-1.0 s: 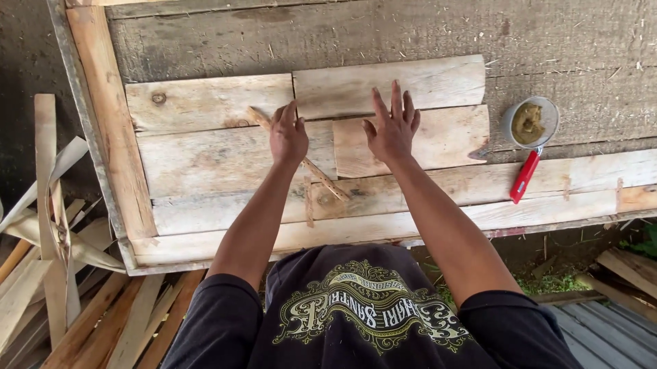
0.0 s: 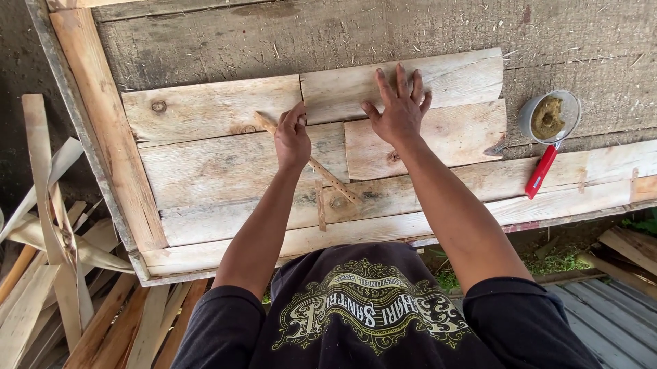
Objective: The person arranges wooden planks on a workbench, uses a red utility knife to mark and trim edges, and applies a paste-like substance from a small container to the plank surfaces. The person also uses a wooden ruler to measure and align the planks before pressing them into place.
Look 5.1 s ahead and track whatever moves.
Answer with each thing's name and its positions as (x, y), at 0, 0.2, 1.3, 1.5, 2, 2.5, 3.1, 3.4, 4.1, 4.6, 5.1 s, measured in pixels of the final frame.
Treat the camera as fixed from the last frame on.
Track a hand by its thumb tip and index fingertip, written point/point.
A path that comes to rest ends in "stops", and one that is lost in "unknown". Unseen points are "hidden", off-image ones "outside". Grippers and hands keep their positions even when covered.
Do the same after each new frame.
left hand: (297, 122)/(304, 103) (298, 121)/(304, 104) (351, 162)/(350, 132) (351, 163)/(350, 132) (351, 164)/(349, 132) (352, 164)/(349, 131) (355, 171)/(349, 133) (356, 171)/(348, 133) (351, 169)/(347, 131) (352, 168)/(348, 131) (355, 172)/(350, 132)
right hand: (361, 100)/(379, 68) (362, 101)/(379, 69) (360, 142)/(366, 113) (360, 140)/(366, 114) (362, 140)/(369, 113) (363, 140)/(370, 113) (421, 146)/(445, 122) (428, 149)/(455, 124) stops

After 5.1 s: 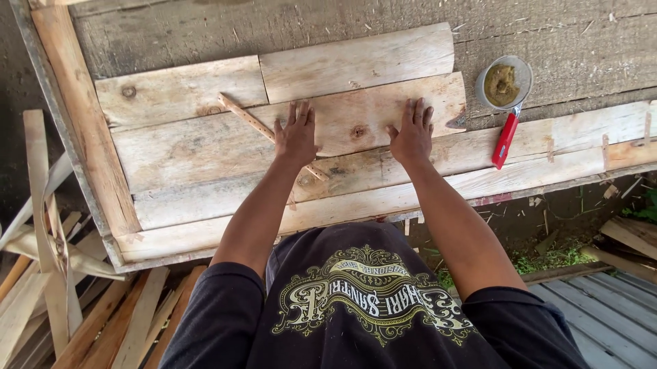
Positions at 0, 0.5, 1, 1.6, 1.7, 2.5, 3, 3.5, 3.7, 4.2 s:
red utility knife: (505, 138) (505, 138) (505, 138) (564, 110) (579, 92) outside outside outside outside (394, 14)
small wood veneer scrap: hidden hidden hidden hidden hidden hidden outside outside outside (358, 1)
left hand: (319, 149)/(311, 110) (330, 154)/(325, 126) (391, 147)/(392, 128) (457, 126)/(458, 110) (451, 120)/(451, 106) (291, 25)/(280, 12) outside outside outside (350, 28)/(348, 27)
right hand: (387, 126)/(411, 101) (401, 145)/(402, 123) (478, 146)/(516, 138) (551, 128)/(551, 125) (562, 105)/(570, 99) outside outside outside outside (365, 24)/(372, 19)

